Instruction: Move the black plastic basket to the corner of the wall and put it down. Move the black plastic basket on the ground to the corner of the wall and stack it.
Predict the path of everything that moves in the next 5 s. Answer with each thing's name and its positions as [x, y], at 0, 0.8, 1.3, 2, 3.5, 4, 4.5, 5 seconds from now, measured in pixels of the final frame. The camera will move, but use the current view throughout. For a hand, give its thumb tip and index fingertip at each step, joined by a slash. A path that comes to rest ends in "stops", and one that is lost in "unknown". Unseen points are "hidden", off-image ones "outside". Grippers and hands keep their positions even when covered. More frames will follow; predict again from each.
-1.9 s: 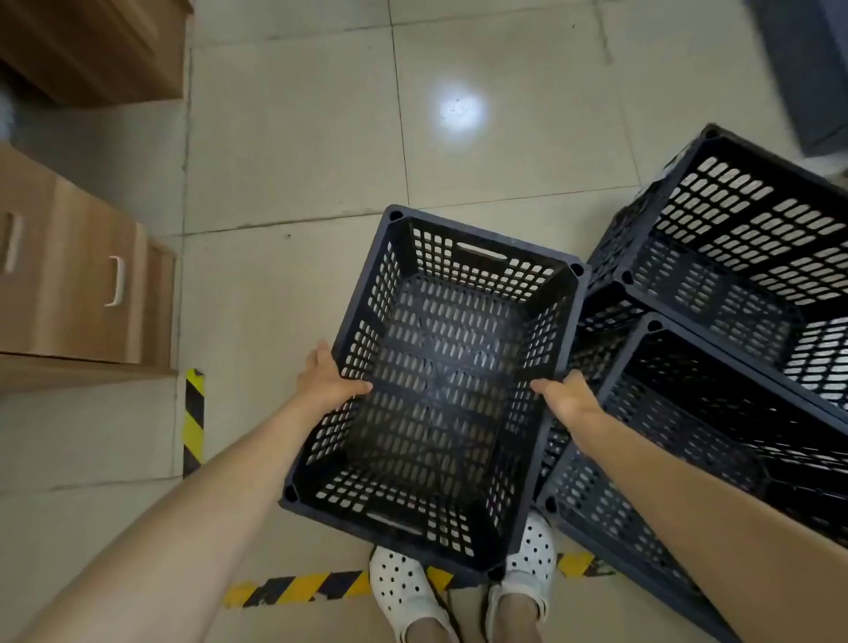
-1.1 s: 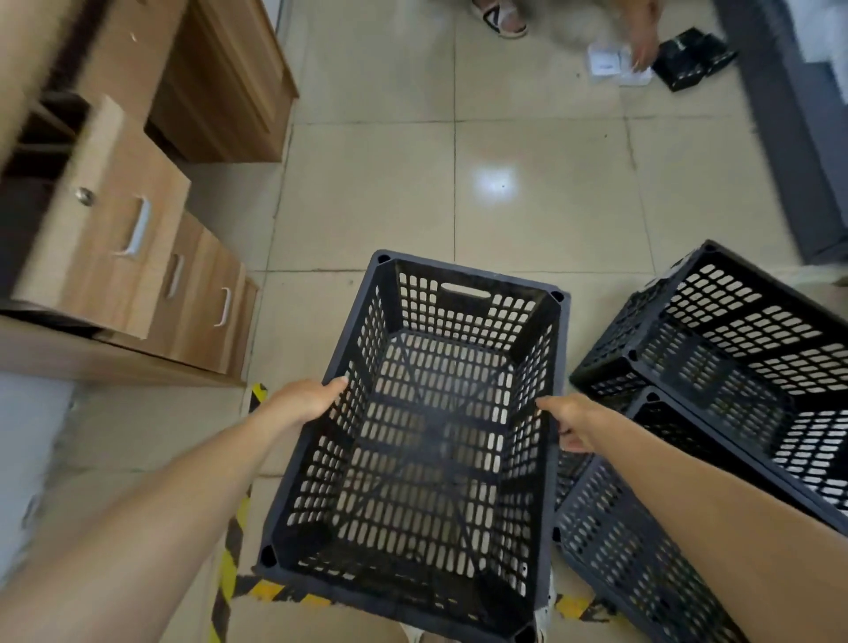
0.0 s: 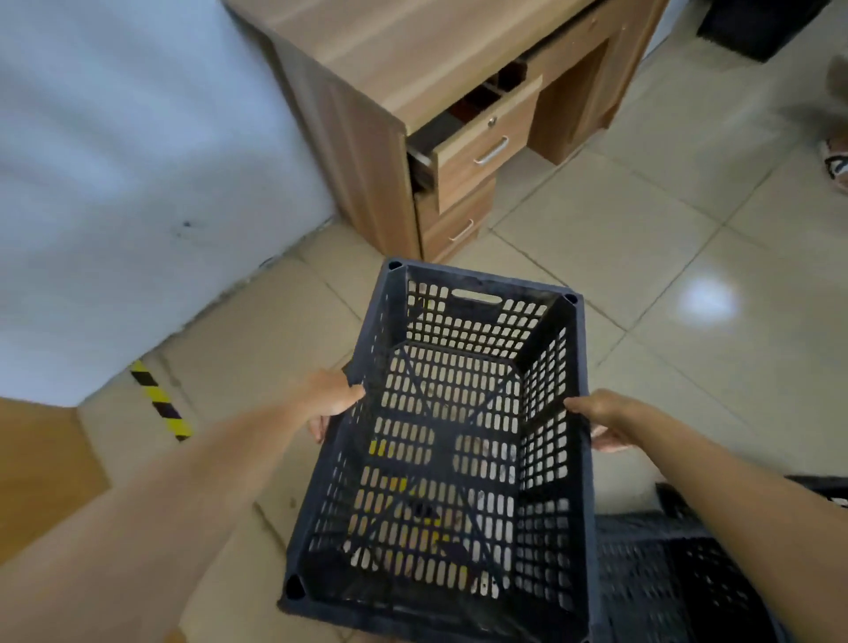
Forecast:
black plastic basket: [448, 448] [271, 420] [244, 365] [267, 318] [293, 329] stops
left hand: [359, 386]/[331, 410] [76, 413]/[68, 445] [74, 381]/[72, 390] [134, 326]/[135, 330] [120, 196]/[122, 197] [24, 74]/[39, 65] outside [398, 23]/outside
right hand: [566, 406]/[570, 417] [246, 324]/[276, 326] [195, 249]/[217, 251] [240, 227]/[234, 227] [155, 166]/[165, 177] [58, 22]/[78, 35] outside [496, 45]/[547, 24]

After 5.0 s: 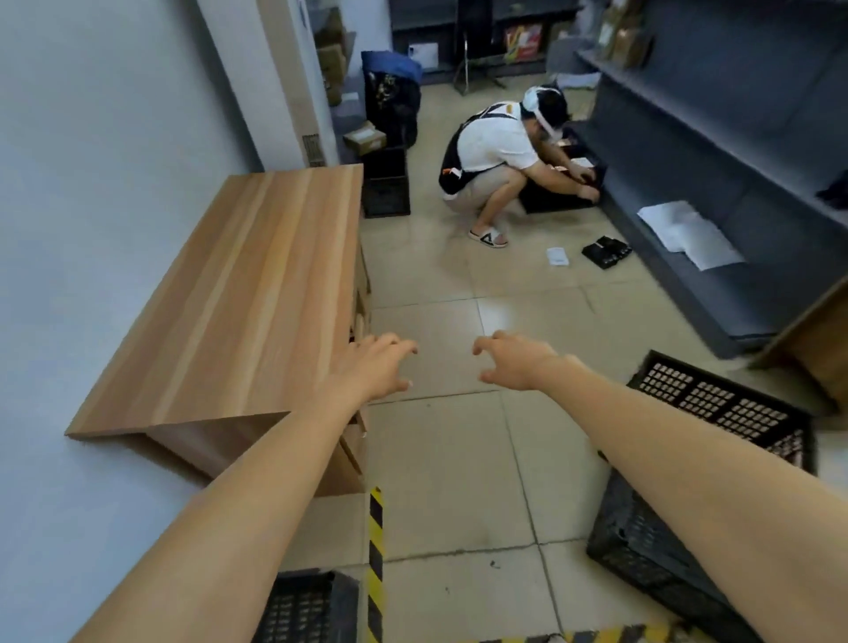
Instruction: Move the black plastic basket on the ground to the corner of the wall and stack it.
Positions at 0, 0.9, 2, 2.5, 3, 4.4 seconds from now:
left hand: [412, 384]/[417, 350] [678, 306]/[686, 288] [732, 217]/[744, 213] [788, 224]/[805, 223] [815, 249]/[837, 255] [731, 390]/[748, 384]
right hand: [480, 372]/[475, 348] [771, 325]/[771, 316] [798, 237]/[803, 237] outside outside [740, 432]/[743, 449]

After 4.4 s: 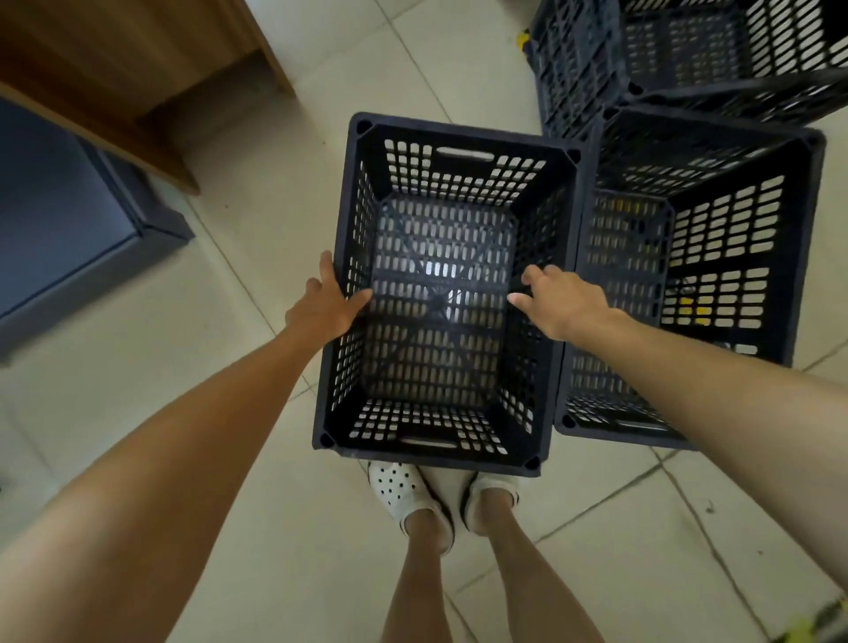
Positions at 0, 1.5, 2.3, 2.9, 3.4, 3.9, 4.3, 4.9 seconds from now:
black plastic basket with torn white label: [448, 294] [303, 352] hidden hidden hidden hidden hidden hidden
left hand: [371, 290]/[326, 251] [92, 345]/[51, 329] unknown
right hand: [512, 290]/[528, 275] [447, 292]/[464, 298] unknown

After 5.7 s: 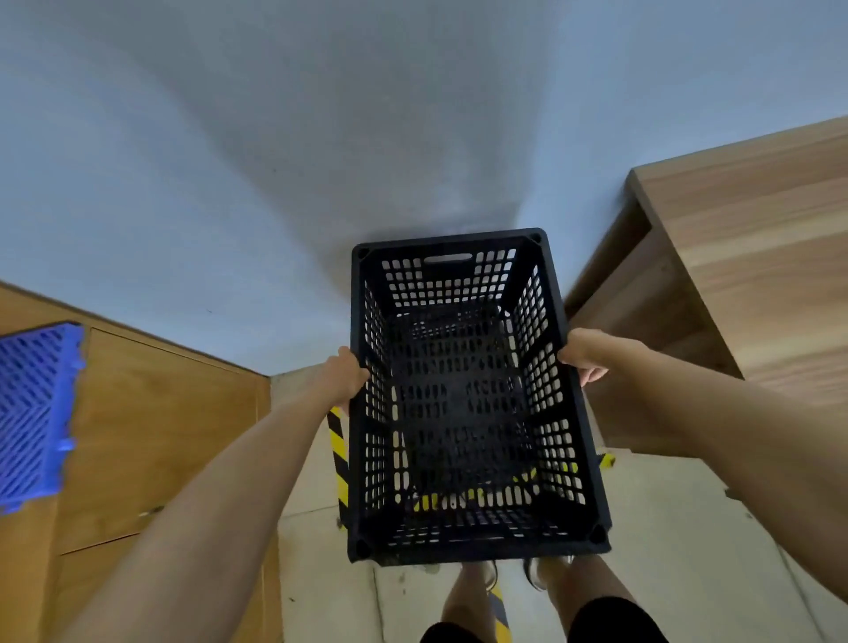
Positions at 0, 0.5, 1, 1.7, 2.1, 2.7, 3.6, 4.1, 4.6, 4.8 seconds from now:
black plastic basket with torn white label: [466, 398] [460, 387] [457, 389] [461, 387] [508, 465] stops
left hand: [364, 371]/[343, 359] [371, 382]/[358, 369] [367, 382]/[361, 378] [374, 385]/[365, 378] [399, 345]/[400, 308] [480, 234]/[510, 183] outside unknown
right hand: [564, 350]/[570, 368] [552, 348]/[555, 343] [533, 351]/[540, 342] [538, 352]/[540, 351] [503, 304]/[494, 275] [590, 248]/[598, 201] outside unknown

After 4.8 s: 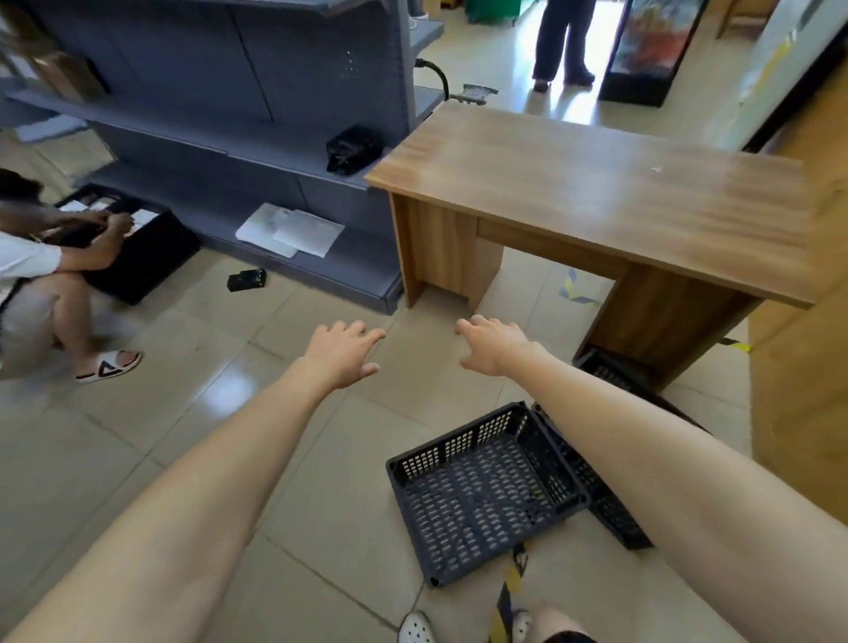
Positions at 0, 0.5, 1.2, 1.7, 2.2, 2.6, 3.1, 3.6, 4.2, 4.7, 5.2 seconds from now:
black plastic basket: [485, 493] [485, 493] [485, 493] [485, 493] [485, 493] [485, 493] [480, 499] [483, 500] [503, 505] [475, 511] [403, 637]
left hand: [381, 362]/[381, 327] [456, 322]/[442, 299] [459, 458]/[431, 433] [498, 476]/[471, 469] [517, 456]/[499, 452] [513, 510]/[511, 517] [508, 535]/[500, 555] [511, 533]/[512, 554] [482, 553]/[477, 576] [462, 632]/outside outside
right hand: [463, 359]/[458, 327] [527, 294]/[515, 273] [510, 380]/[484, 360] [542, 401]/[516, 389] [552, 388]/[532, 382] [523, 411]/[509, 409] [496, 428]/[482, 418] [489, 431]/[479, 420] [489, 425]/[486, 416] [488, 399]/[492, 392] [436, 530]/[429, 489]

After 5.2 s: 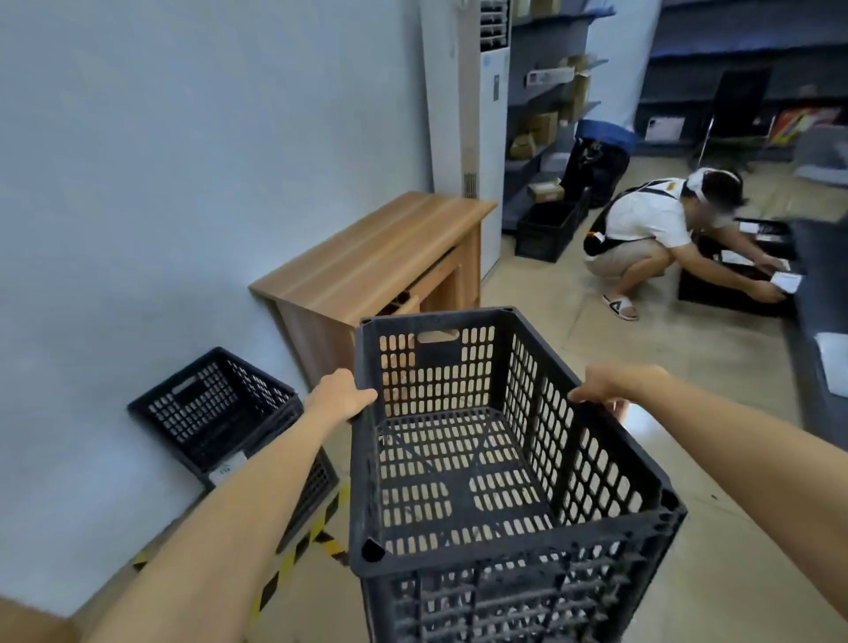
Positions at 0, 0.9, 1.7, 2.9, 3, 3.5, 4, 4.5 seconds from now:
black plastic basket: [490, 464] [287, 419] [229, 364] [188, 355] stops
left hand: [372, 392]/[353, 398] [156, 392]/[149, 397] [116, 350]/[109, 354] [104, 354]/[90, 362] [99, 353]/[85, 361] [104, 355]/[92, 364] [116, 359]/[101, 379] [112, 346]/[106, 388]
right hand: [571, 397]/[594, 403] [340, 343]/[349, 332] [263, 306]/[278, 304] [230, 308]/[245, 306] [226, 304]/[238, 302] [227, 302]/[235, 292] [224, 306]/[223, 294] [229, 310]/[210, 291]

